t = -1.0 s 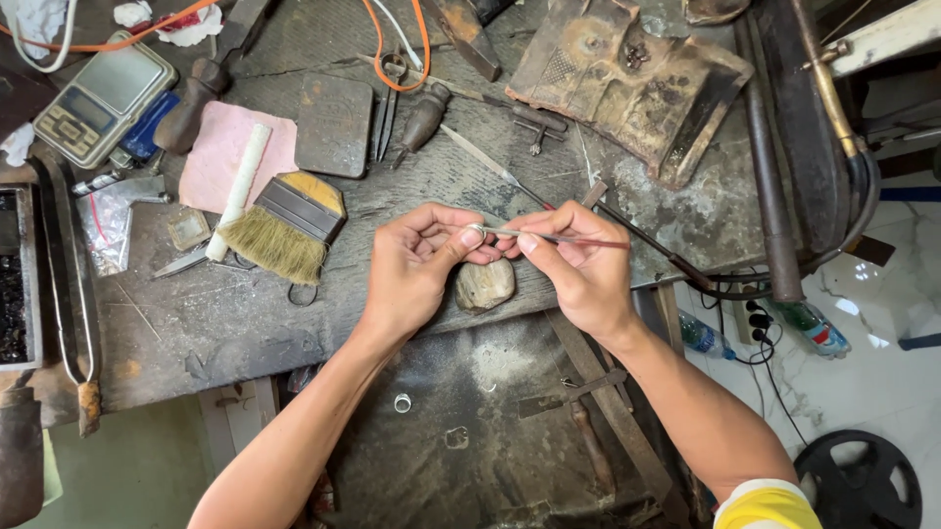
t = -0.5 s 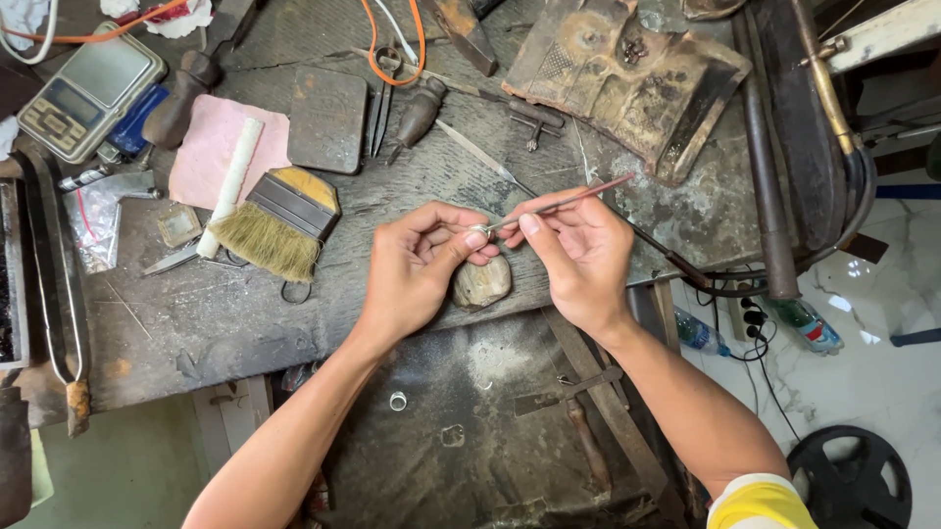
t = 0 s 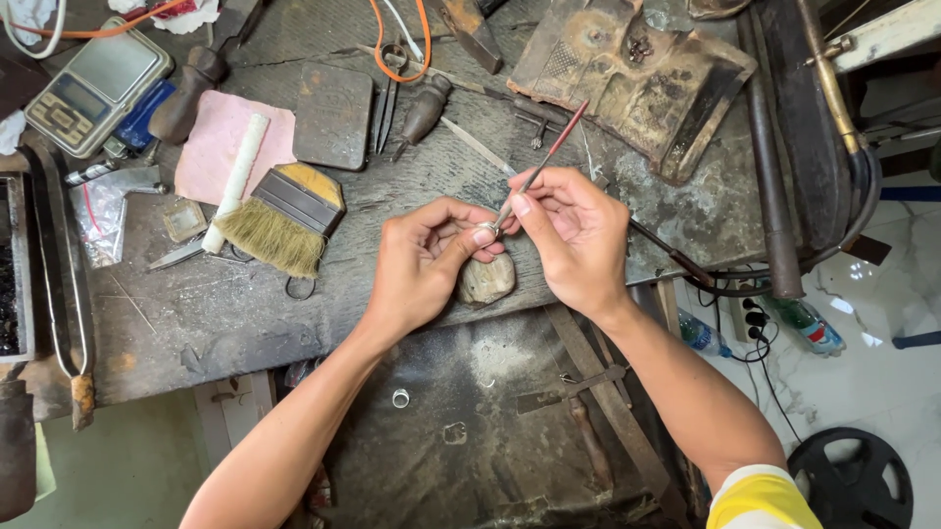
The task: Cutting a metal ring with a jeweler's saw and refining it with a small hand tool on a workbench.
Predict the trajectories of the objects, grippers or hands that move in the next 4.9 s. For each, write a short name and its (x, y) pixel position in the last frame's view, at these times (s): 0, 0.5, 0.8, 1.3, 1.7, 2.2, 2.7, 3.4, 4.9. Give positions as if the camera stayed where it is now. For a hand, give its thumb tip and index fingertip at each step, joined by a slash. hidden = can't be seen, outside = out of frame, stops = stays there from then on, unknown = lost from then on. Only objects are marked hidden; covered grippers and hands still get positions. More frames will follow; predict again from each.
silver ring: (487, 229) (488, 226) (489, 227) (478, 210) (479, 218) (464, 219) (454, 210) (491, 231) (496, 235)
red-handled needle file: (538, 166) (532, 156) (532, 157) (580, 186) (586, 184) (506, 213) (506, 218) (490, 211) (490, 211)
left hand: (490, 231)/(497, 219) (489, 231)/(495, 223) (490, 231)/(495, 217) (479, 223)/(476, 197) (490, 232)/(485, 205) (474, 226)/(475, 200) (461, 221)/(452, 178) (483, 228)/(480, 219) (496, 246)/(476, 192)
right hand: (519, 197)/(514, 183) (515, 192)/(508, 174) (515, 189)/(508, 173) (549, 196)/(548, 189) (570, 189)/(557, 182) (518, 217)/(506, 217) (514, 214)/(503, 214) (491, 239)/(493, 220) (503, 230)/(505, 229)

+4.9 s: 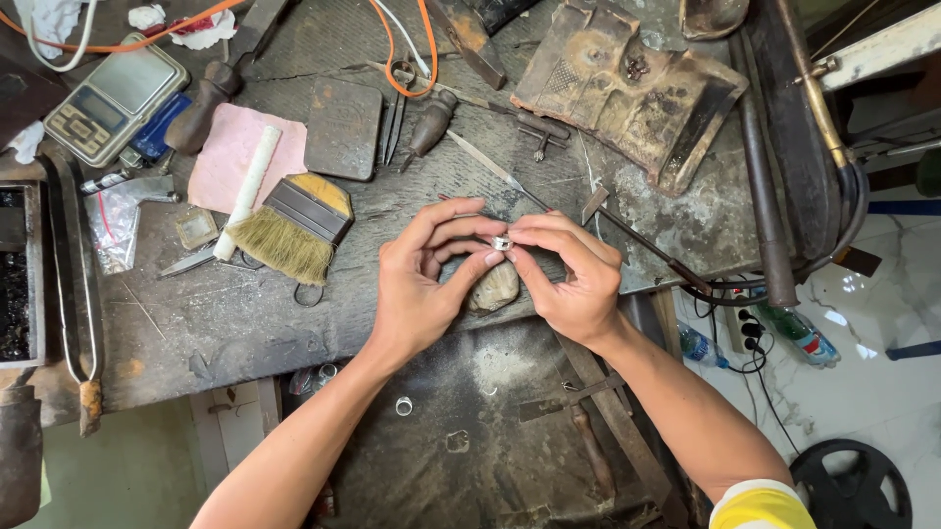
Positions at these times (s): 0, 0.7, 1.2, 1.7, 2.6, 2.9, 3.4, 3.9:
left hand: (501, 253)/(482, 201) (497, 249)/(480, 200) (498, 248)/(480, 199) (499, 250)/(477, 199) (505, 257)/(477, 197) (503, 254)/(477, 197) (508, 261)/(500, 231) (495, 257)/(490, 227)
right hand: (508, 238)/(510, 237) (506, 242)/(512, 239) (509, 244)/(514, 233) (506, 240)/(513, 237) (506, 240)/(509, 239) (504, 243)/(512, 236) (508, 242)/(509, 249) (510, 122)/(504, 83)

